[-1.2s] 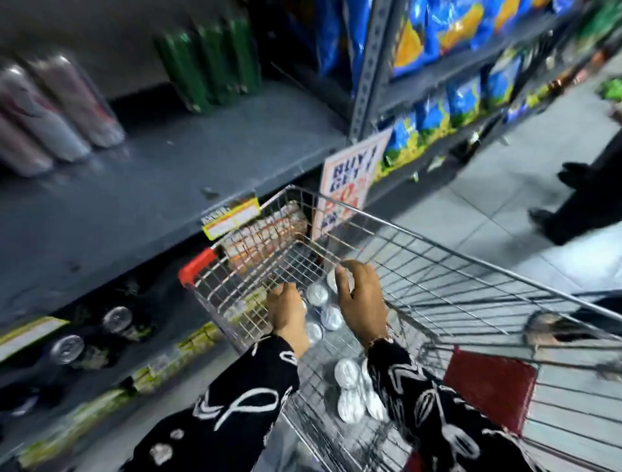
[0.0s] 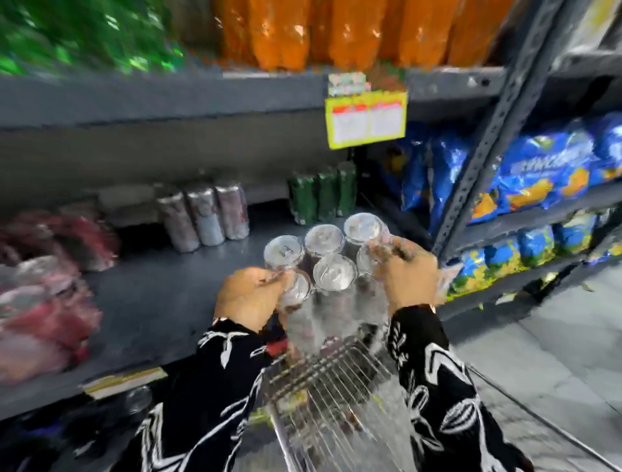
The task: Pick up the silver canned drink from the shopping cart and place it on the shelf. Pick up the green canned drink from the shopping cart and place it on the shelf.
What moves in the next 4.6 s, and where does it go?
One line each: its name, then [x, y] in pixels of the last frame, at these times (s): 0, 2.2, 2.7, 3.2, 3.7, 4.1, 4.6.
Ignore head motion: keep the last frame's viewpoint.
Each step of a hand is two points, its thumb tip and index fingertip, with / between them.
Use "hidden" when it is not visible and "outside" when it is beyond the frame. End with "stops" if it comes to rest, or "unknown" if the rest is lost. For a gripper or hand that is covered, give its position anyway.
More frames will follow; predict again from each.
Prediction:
six-pack of silver cans: [328, 282] [209, 267] stops
six-pack of green cans: hidden [426, 444] [352, 233] [335, 235] [351, 225] [361, 226] [361, 228]
left hand: [295, 268]/[287, 291] [397, 396]/[396, 400] [318, 232]/[313, 244] [295, 216]/[296, 219] [324, 226]/[313, 214] [340, 228]/[324, 214] [338, 228]/[323, 213]
right hand: [372, 244]/[373, 241] [445, 409]/[459, 443] [386, 210]/[397, 224] [382, 221]/[390, 221] [396, 219]/[390, 217] [402, 219]/[401, 213] [402, 218]/[408, 215]

